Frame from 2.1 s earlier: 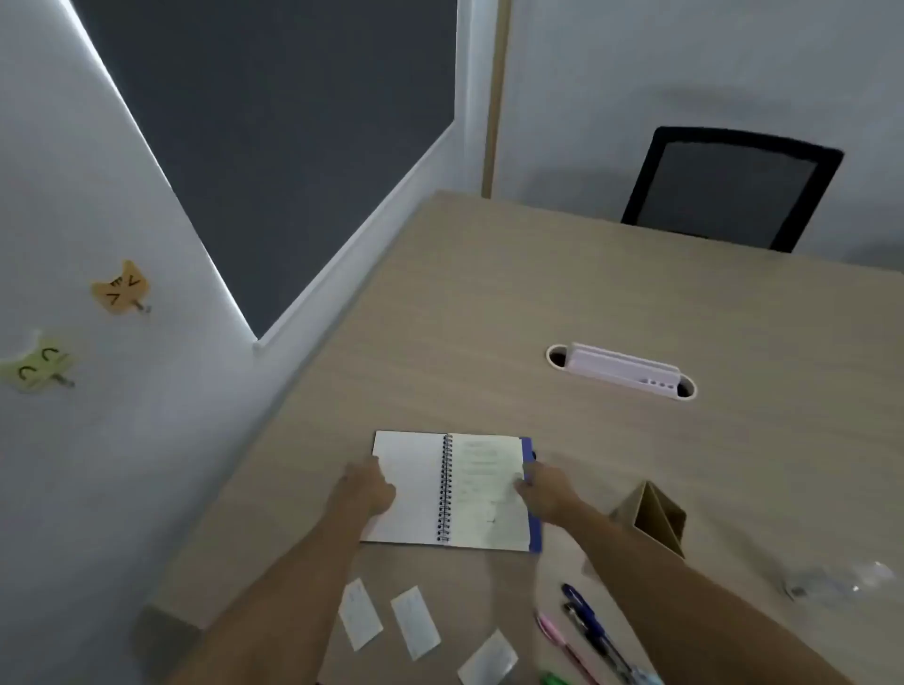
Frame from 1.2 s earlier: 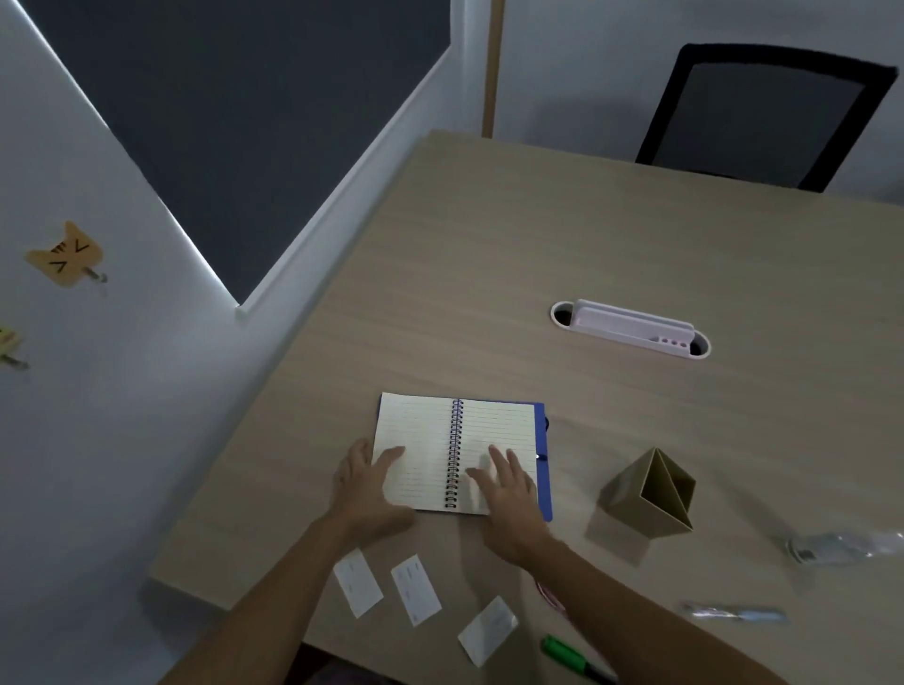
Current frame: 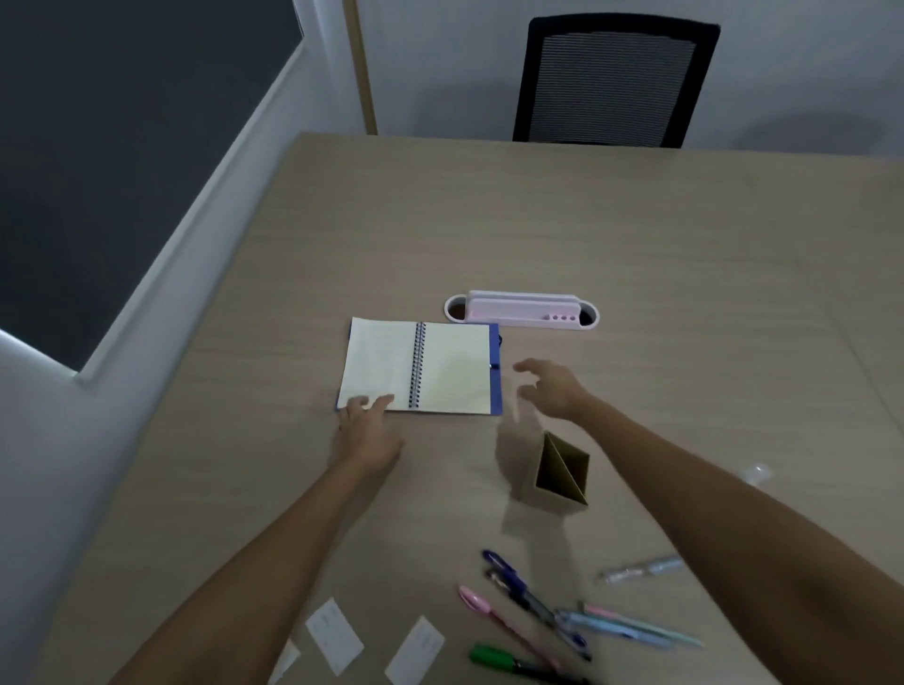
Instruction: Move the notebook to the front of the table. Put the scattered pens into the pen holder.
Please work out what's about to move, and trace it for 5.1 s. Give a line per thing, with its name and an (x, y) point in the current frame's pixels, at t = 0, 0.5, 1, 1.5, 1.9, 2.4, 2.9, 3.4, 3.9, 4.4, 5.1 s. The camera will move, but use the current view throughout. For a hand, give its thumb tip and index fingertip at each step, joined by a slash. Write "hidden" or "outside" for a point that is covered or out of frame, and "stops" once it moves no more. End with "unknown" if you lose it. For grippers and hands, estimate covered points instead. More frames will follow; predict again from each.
dark blue pen: (523, 590) (532, 594) (517, 537) (529, 451) (543, 445) stops
clear white pen: (643, 569) (641, 588) (681, 507) (603, 473) (594, 465) (594, 465) (594, 465) hidden hidden hidden hidden
black-capped pen: (534, 612) (534, 612) (534, 612) (534, 612) (534, 612) (515, 551) (501, 427) (481, 419) stops
mint and pink pen: (643, 626) (643, 626) (643, 626) (643, 626) (643, 626) (647, 506) (582, 415) (539, 459) stops
pink pen: (504, 624) (504, 624) (504, 624) (504, 624) (504, 624) (504, 624) (504, 624) (502, 620) (489, 495) (532, 443) (524, 467)
light blue pen: (614, 628) (614, 628) (614, 628) (614, 628) (614, 628) (614, 628) (614, 628) (631, 625) (673, 555) (636, 494) (642, 573)
green-capped marker: (525, 667) (525, 667) (525, 667) (525, 667) (525, 667) (525, 667) (525, 667) (525, 667) (525, 667) (525, 667) (504, 679)
left hand: (399, 441)/(391, 401) (498, 568)/(514, 568) (510, 542)/(511, 533) (563, 474)/(547, 479) (509, 572)/(511, 541) (525, 565)/(527, 563) (559, 470)/(551, 471) (495, 609)/(469, 599) (491, 503)/(482, 478) (572, 475)/(565, 464) (506, 636)/(487, 611)
right hand: (524, 389)/(519, 366) (650, 578)/(633, 561) (671, 508)/(678, 493) (607, 446)/(592, 441) (632, 499)/(624, 488) (663, 512)/(668, 525) (653, 423)/(648, 424) (597, 561)/(601, 549) (655, 520)/(666, 533) (626, 456)/(617, 454) (569, 525)/(587, 468)

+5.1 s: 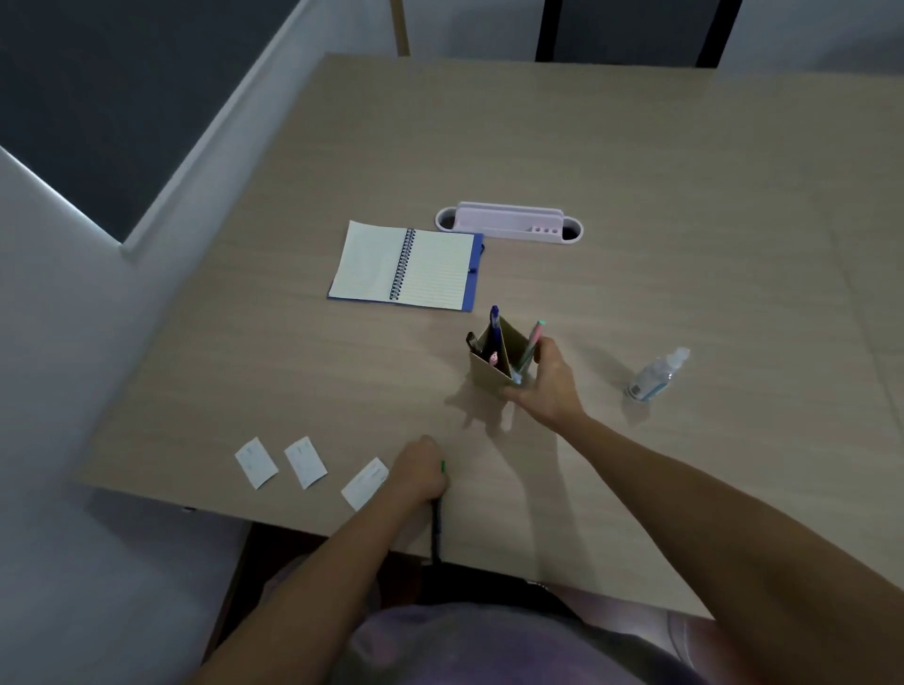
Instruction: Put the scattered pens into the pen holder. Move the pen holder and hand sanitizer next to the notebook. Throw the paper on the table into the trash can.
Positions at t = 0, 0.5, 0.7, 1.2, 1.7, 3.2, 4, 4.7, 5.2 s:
tan pen holder: (499, 359) (510, 377) (513, 380) (514, 376) (512, 307) (511, 235) stops
clear hand sanitizer bottle: (655, 376) (655, 376) (655, 376) (655, 376) (655, 376) (628, 346) (557, 218) (543, 234) (543, 234)
green-capped marker: (438, 511) (504, 327) (516, 335) (495, 345) (516, 195) stops
white paper slip: (256, 462) (256, 462) (256, 462) (256, 462) (256, 462) (256, 462) (256, 462) (260, 459) (256, 510)
left hand: (439, 473)/(428, 457) (494, 305)/(476, 299) (519, 323)/(504, 306) (500, 345)/(492, 326) (485, 288)/(500, 300) (492, 383)/(473, 360) (493, 384)/(474, 356) (258, 455)/(175, 520) (251, 511)/(238, 523)
right hand: (501, 389)/(528, 348) (495, 413)/(531, 383) (503, 418)/(532, 384) (508, 417)/(527, 378) (507, 327)/(521, 299) (632, 382)/(616, 365) (541, 254)/(563, 232) (369, 457)/(401, 443) (363, 502)/(386, 463)

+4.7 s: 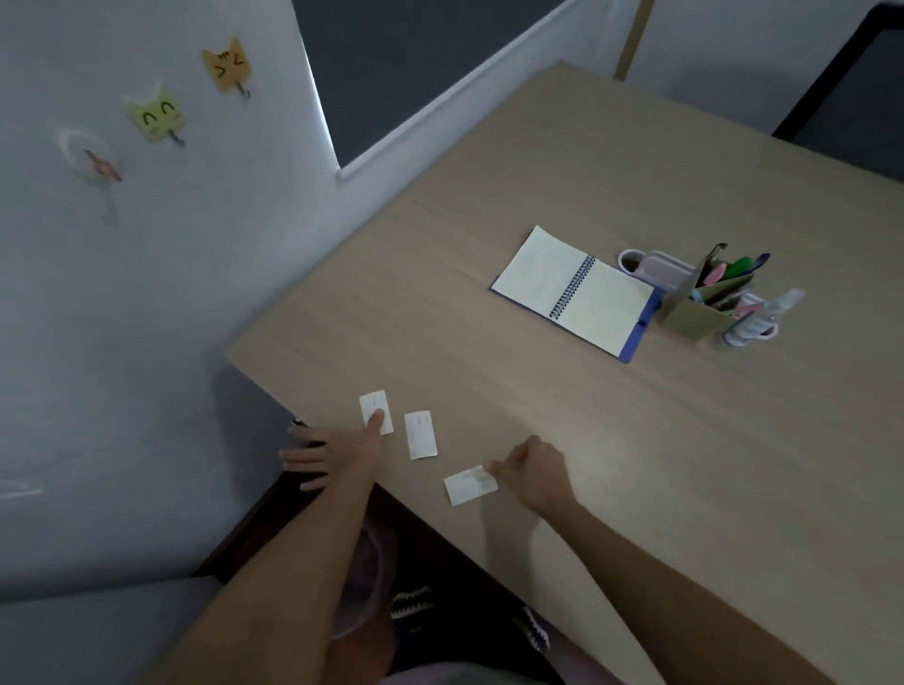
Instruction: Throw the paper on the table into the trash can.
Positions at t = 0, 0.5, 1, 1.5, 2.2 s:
white paper slip: (376, 412) (355, 457) (298, 559) (273, 630) (301, 570)
white paper slip: (421, 435) (421, 435) (417, 436) (316, 502) (317, 566)
white paper slip: (470, 484) (469, 494) (420, 445) (317, 511) (317, 568)
left hand: (380, 409)/(291, 432) (356, 458)/(337, 461) (302, 561)/(299, 564) (275, 632)/(258, 629) (300, 603)/(305, 597)
right hand: (485, 463)/(515, 462) (460, 502)/(493, 475) (420, 461)/(411, 409) (318, 518)/(316, 501) (332, 565)/(333, 567)

